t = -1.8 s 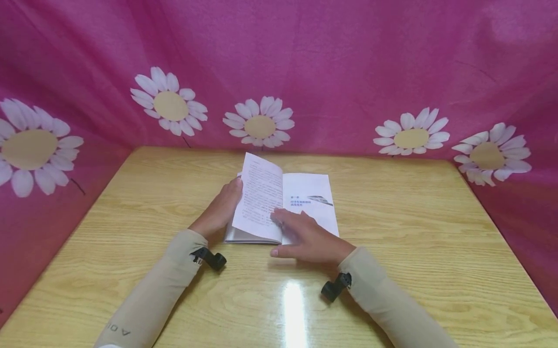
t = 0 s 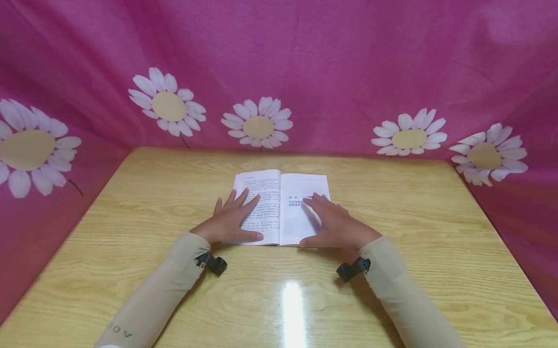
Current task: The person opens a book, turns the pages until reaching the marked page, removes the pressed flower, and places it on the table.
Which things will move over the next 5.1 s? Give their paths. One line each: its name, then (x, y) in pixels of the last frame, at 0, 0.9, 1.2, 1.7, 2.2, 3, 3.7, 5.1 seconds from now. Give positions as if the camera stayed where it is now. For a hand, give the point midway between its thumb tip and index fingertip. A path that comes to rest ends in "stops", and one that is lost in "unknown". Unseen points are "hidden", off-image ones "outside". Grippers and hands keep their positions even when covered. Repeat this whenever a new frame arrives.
right hand: (304, 219) (309, 219) (303, 213) (300, 207) (303, 194) (312, 183) (287, 212) (270, 238)

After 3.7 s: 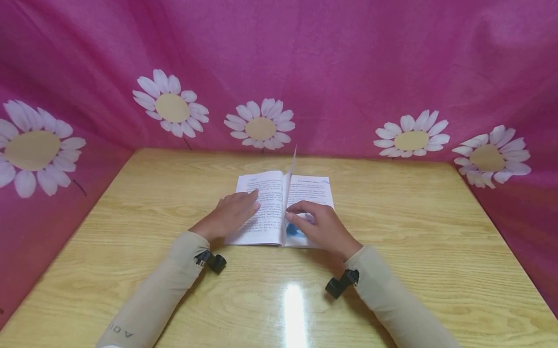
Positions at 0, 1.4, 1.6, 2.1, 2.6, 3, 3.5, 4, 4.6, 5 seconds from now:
left hand: (264, 197) (266, 201) (267, 210) stops
right hand: (290, 213) (272, 239) (272, 240) (302, 221) (316, 221) unknown

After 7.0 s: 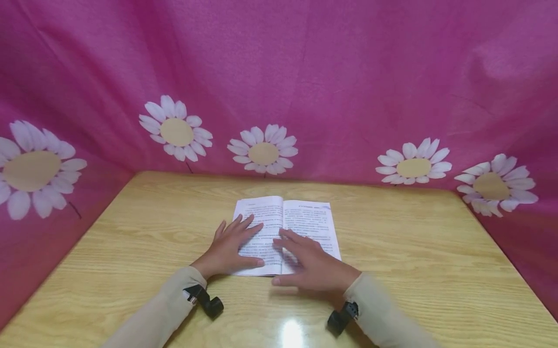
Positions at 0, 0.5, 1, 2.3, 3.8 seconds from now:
right hand: (279, 253) (318, 230) unknown

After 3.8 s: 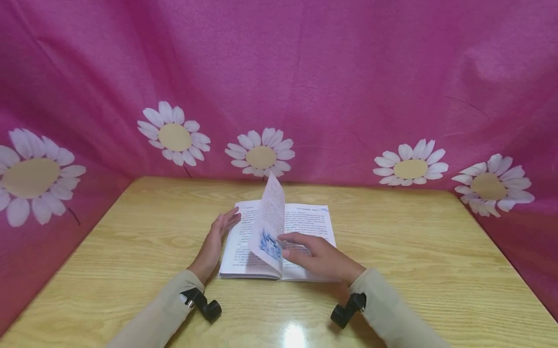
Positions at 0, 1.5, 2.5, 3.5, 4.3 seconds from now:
left hand: (237, 209) (265, 236) unknown
right hand: (284, 243) (268, 270) (318, 237) (317, 230) (318, 218)

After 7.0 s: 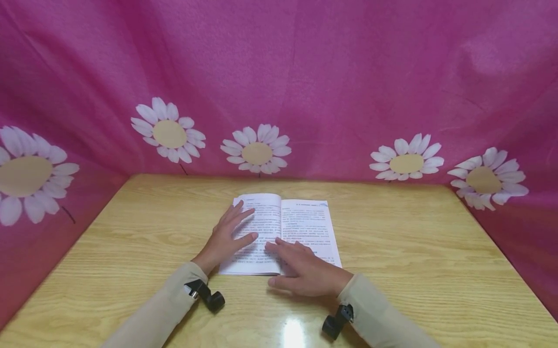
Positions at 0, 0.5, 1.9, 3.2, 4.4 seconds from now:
right hand: (271, 259) (275, 250) (315, 230) (324, 201) (279, 244)

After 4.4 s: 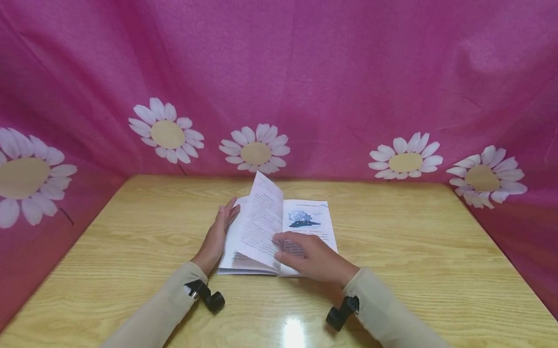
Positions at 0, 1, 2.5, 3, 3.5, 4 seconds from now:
left hand: (236, 199) (248, 205) (265, 230) unknown
right hand: (278, 244) (273, 257) (313, 235) (312, 234) (309, 229) (312, 211)

